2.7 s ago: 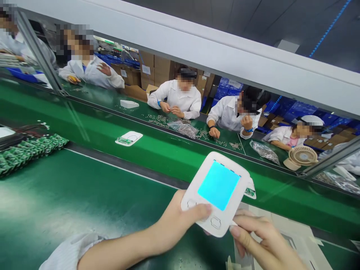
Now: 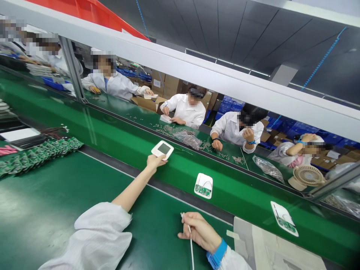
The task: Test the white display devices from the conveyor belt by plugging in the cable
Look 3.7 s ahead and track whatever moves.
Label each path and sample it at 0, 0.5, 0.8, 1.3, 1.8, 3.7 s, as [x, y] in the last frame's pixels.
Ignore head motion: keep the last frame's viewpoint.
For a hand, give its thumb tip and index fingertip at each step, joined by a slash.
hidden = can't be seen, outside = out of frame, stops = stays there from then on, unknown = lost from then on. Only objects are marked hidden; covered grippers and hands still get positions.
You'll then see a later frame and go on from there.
white display device: [172, 156] [211, 180] [219, 191] [222, 195] [223, 200] [216, 205]
white test cable: [191, 244] [237, 251] [230, 225] [232, 229] hidden hidden
right hand: [186, 214]/[184, 222] [231, 221]/[223, 228] [234, 229]/[224, 231] [236, 232]/[225, 236] [234, 231]/[228, 246] [234, 231]/[226, 222]

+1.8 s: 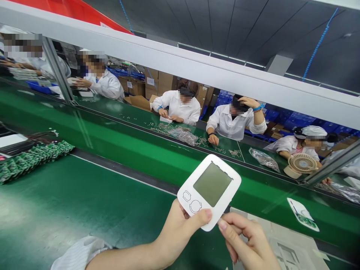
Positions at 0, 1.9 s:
white display device: [209, 191] [202, 197]
left hand: [211, 211]/[213, 198] [209, 219]/[208, 204]
right hand: [219, 220]/[215, 235] [219, 220]/[213, 212]

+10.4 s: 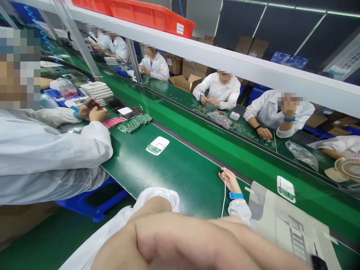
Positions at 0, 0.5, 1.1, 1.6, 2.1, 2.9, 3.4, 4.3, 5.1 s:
white display device: [157, 146] [157, 146] [157, 146] [170, 177] [192, 168] [222, 156] [222, 157] [223, 158] [222, 160]
white test cable: [224, 195] [223, 210] [226, 199] [227, 195] [227, 196] [227, 193] [222, 191] [224, 194] [225, 192]
right hand: [225, 170]/[222, 169] [226, 170]/[223, 168] [226, 169]/[222, 169] [227, 168]/[224, 167] [228, 169]/[226, 172] [232, 170]/[230, 172] [225, 168]/[225, 172] [227, 169]/[225, 170] [225, 169]/[223, 173]

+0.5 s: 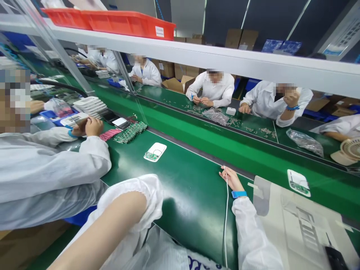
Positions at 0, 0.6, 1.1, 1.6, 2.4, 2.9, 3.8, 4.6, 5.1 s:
white display device: [155, 152] [155, 152] [170, 182] [192, 171] [221, 155] [221, 156] [222, 156] [221, 159] [219, 163]
white test cable: [227, 210] [228, 199] [229, 195] [229, 196] [228, 192] [224, 191] [226, 193] [227, 192] [231, 191]
right hand: [225, 168]/[222, 167] [226, 168]/[222, 168] [227, 167]/[223, 166] [227, 167]/[225, 170] [231, 168]/[230, 171] [225, 167]/[224, 170] [226, 168]/[225, 168] [224, 168]/[223, 172] [226, 171]/[226, 173]

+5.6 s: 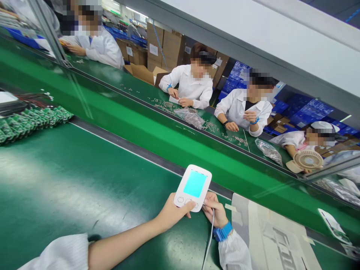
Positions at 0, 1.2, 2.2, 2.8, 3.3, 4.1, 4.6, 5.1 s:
white display device: [193, 188] [197, 189] [200, 183] [181, 152] [193, 157] [226, 172] stops
white test cable: [211, 231] [213, 235] [214, 231] [214, 223] [214, 220] [214, 230] [214, 227] [213, 224]
left hand: [196, 203]/[194, 207] [196, 204]/[196, 210] [192, 194]/[193, 203] [176, 156]/[172, 163] [200, 168]/[188, 162] [212, 202]/[220, 190] [210, 193]/[217, 187] [197, 179]/[202, 170]
right hand: [204, 199]/[204, 205] [205, 202]/[206, 207] [201, 200]/[199, 193] [200, 202]/[205, 198] [201, 200]/[207, 197] [209, 217]/[204, 216] [207, 216]/[204, 214] [206, 212]/[203, 211]

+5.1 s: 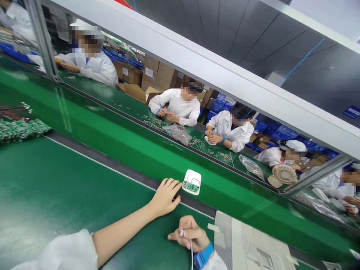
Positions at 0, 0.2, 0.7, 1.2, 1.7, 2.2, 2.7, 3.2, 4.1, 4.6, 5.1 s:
left hand: [179, 196]/[185, 187] [180, 198]/[180, 190] [178, 197]/[180, 191] [177, 200]/[180, 192] [176, 188]/[179, 187] [177, 188]/[178, 192] [172, 189]/[178, 189] [171, 197]/[178, 191] [181, 198]/[184, 195] [180, 198]/[185, 189] [178, 191]/[177, 191]
right hand: [184, 232]/[182, 231] [184, 230]/[182, 229] [182, 229]/[181, 228] [182, 229]/[181, 228] [181, 229]/[180, 227] stops

